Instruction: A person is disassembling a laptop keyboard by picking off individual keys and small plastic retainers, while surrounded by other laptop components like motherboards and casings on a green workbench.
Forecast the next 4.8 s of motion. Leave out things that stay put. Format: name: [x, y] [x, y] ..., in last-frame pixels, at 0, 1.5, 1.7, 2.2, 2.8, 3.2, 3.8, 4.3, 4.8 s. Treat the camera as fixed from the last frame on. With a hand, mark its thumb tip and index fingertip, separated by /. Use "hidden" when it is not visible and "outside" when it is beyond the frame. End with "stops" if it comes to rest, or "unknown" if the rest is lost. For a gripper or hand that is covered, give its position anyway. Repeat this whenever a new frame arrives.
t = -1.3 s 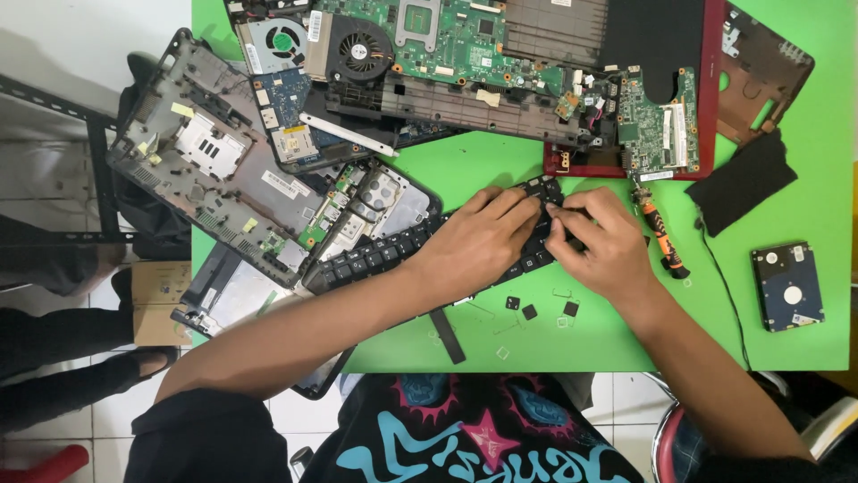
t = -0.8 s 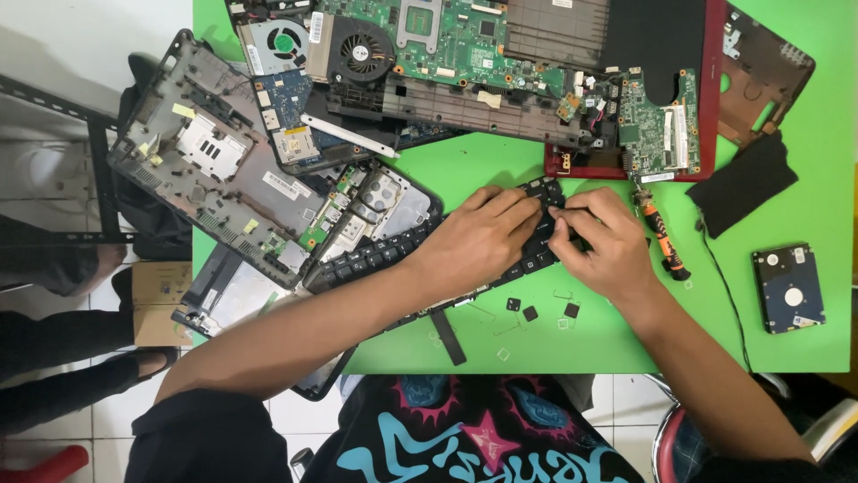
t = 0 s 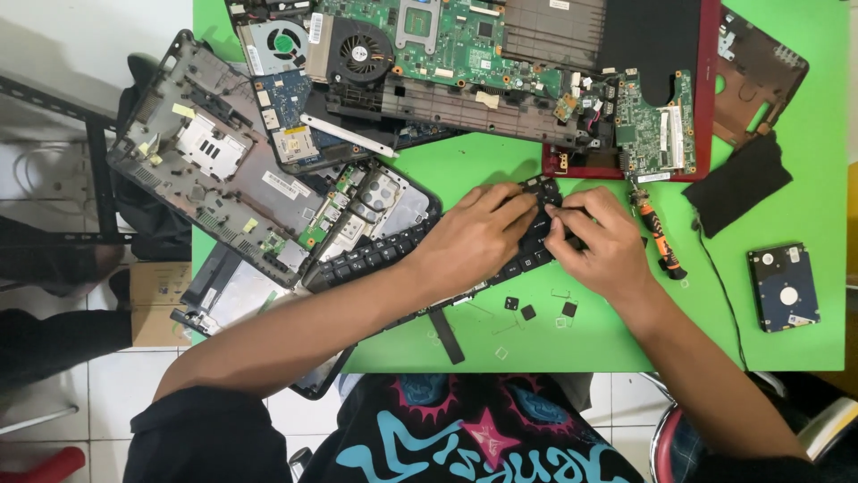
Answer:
black laptop keyboard: [441, 263] [441, 263] [441, 263] [442, 264] [448, 266] [444, 263] [448, 280] stops
left hand: [518, 229]/[530, 217] [523, 235]/[533, 224] [526, 227]/[536, 222] [528, 231]/[538, 224] [513, 247]/[526, 228] [520, 239]/[523, 225] [522, 258]/[533, 233] [528, 233]/[534, 197] [531, 236]/[529, 194]
right hand: [555, 214]/[550, 216] [563, 208]/[554, 209] [555, 214]/[552, 218] [546, 211]/[560, 220] [552, 216]/[566, 198] [549, 217]/[565, 194] [553, 235]/[565, 192] [551, 226]/[562, 193] [541, 233]/[555, 192]

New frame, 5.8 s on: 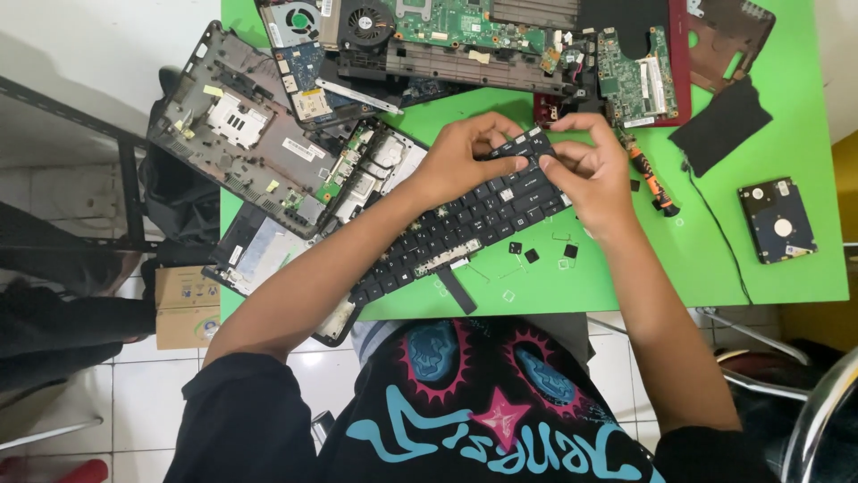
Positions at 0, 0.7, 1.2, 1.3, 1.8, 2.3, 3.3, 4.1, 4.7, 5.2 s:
black laptop keyboard: [452, 216] [452, 218] [453, 219] [453, 219] [453, 218] [452, 220] [443, 181] [441, 186] [453, 189] [452, 197]
left hand: [523, 166]/[522, 135] [519, 164]/[518, 134] [521, 169]/[520, 140] [521, 169]/[520, 141] [523, 170]/[520, 145] [523, 172]/[520, 145] [541, 141]/[533, 122] [520, 136]/[521, 127] [536, 143]/[525, 138] [537, 149]/[540, 142]
right hand: [539, 160]/[553, 126] [547, 161]/[555, 132] [540, 165]/[552, 125] [540, 165]/[553, 126] [529, 165]/[541, 129] [535, 167]/[544, 130] [552, 147]/[543, 138] [550, 150]/[538, 147] [550, 146]/[538, 146] [558, 154]/[548, 163]

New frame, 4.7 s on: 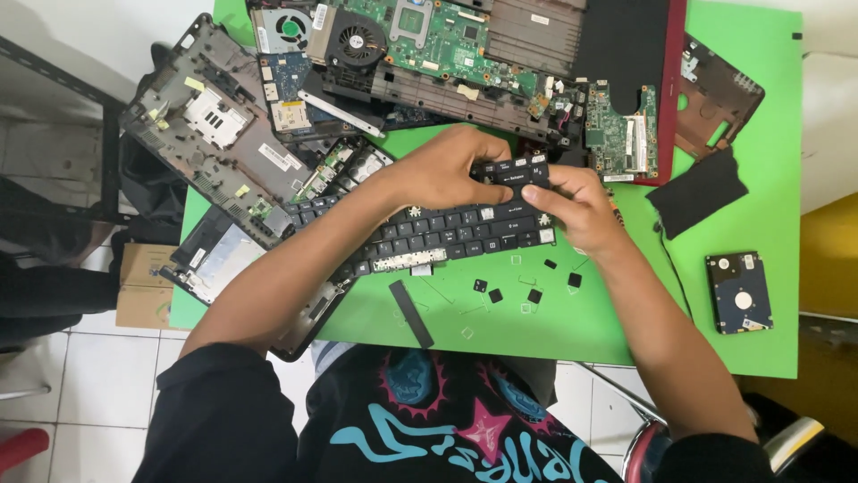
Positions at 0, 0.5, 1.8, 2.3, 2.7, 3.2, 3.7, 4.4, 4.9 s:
black laptop keyboard: [426, 220] [426, 227] [428, 224] [426, 222] [431, 217] [442, 207] [440, 229] stops
left hand: [508, 193]/[499, 187] [508, 201]/[513, 193] [509, 200]/[511, 194] [507, 200]/[508, 192] [501, 171]/[507, 165] [389, 183]/[398, 158] [563, 251]/[574, 194] [549, 235]/[555, 226] [443, 180]/[459, 172]
right hand: [527, 193]/[516, 191] [535, 199]/[525, 206] [533, 195]/[539, 214] [530, 194]/[537, 215] [542, 186]/[536, 194] [541, 168]/[545, 123] [615, 129]/[598, 129] [604, 137]/[582, 137] [583, 197]/[564, 193]

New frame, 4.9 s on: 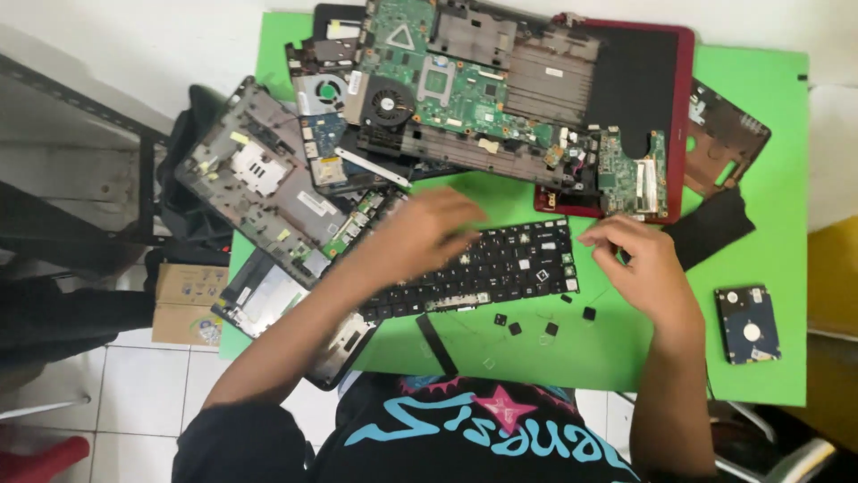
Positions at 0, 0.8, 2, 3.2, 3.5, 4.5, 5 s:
left hand: [473, 235]/[487, 228] [443, 211]/[447, 213] [460, 234]/[450, 225] [457, 243]/[463, 225] [458, 242]/[462, 224] [467, 288]/[465, 245] [470, 260]/[465, 253]
right hand: [599, 245]/[581, 242] [566, 248]/[563, 241] [550, 245]/[551, 234] [552, 255]/[573, 234] [550, 248]/[573, 259] [568, 255]/[573, 232] [582, 253]/[585, 244]

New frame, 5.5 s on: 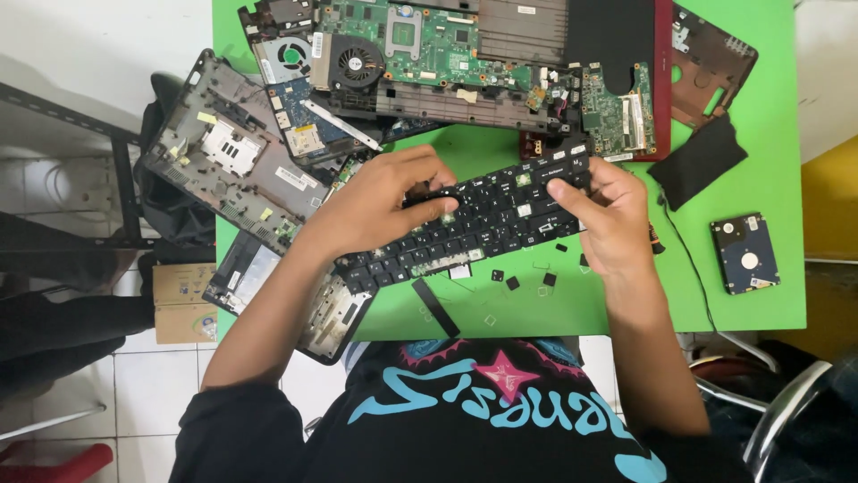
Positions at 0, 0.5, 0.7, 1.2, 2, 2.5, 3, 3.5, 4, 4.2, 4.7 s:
black laptop keyboard: [464, 219] [459, 218] [454, 220] [434, 181] [407, 166] [404, 164] [393, 150] [414, 170] [406, 176] stops
orange and black screwdriver: [653, 236] [653, 236] [653, 236] [653, 236] [653, 236] [653, 236] [653, 236] [653, 236] [649, 233] [576, 309] [599, 296]
long black spacebar keycap: [436, 307] [436, 307] [436, 307] [436, 307] [432, 309] [508, 264] [601, 209] stops
black square keycap: [497, 275] [497, 275] [497, 275] [497, 275] [473, 248] hidden hidden hidden hidden hidden hidden
small black rectangular keycap: [562, 247] [562, 247] [562, 247] [562, 247] [536, 243] hidden hidden hidden hidden hidden hidden
left hand: [449, 203]/[445, 194] [446, 199]/[451, 180] [445, 193]/[451, 176] [426, 145]/[441, 124] [365, 127]/[373, 109] [366, 136]/[372, 120] [346, 123]/[350, 104] [382, 149]/[389, 130] [379, 153]/[386, 134] stops
right hand: [549, 187]/[556, 172] [549, 188]/[554, 169] [551, 183]/[548, 178] [575, 168]/[552, 160] [460, 330]/[432, 306] [549, 246]/[538, 229] [456, 315]/[442, 266] [650, 223]/[670, 199] [642, 241]/[645, 233] [578, 309]/[572, 299] [595, 293]/[591, 283]

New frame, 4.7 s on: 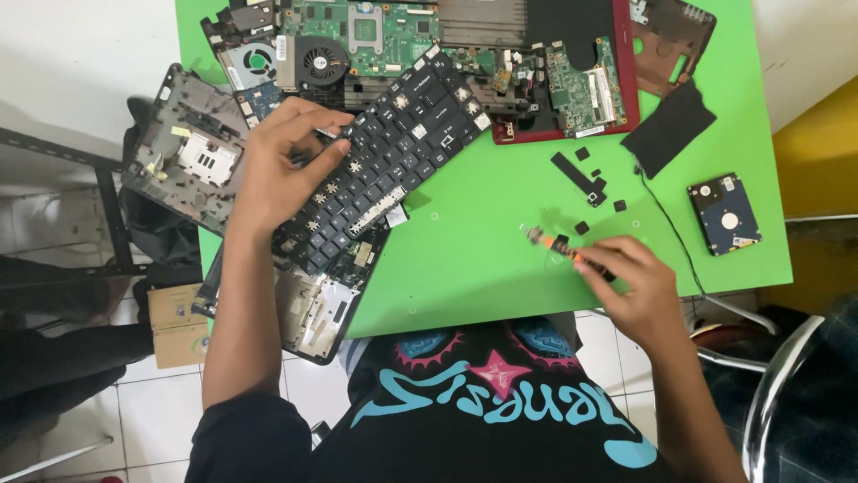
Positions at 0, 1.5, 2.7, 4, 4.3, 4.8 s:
black laptop keyboard: [374, 161] [386, 195] [383, 205] stops
orange and black screwdriver: [574, 256] [599, 229] [561, 225] [547, 230] [541, 230] [538, 231]
left hand: [343, 143]/[349, 119] [376, 174]/[386, 149] [511, 220]/[516, 218] [505, 180]/[507, 184] [505, 189]/[506, 190] [499, 191]/[497, 192]
right hand: [581, 265]/[576, 255] [620, 230]/[603, 236] [583, 230]/[564, 235] [568, 234]/[553, 240] [561, 234]/[546, 241] [556, 232]/[543, 238]

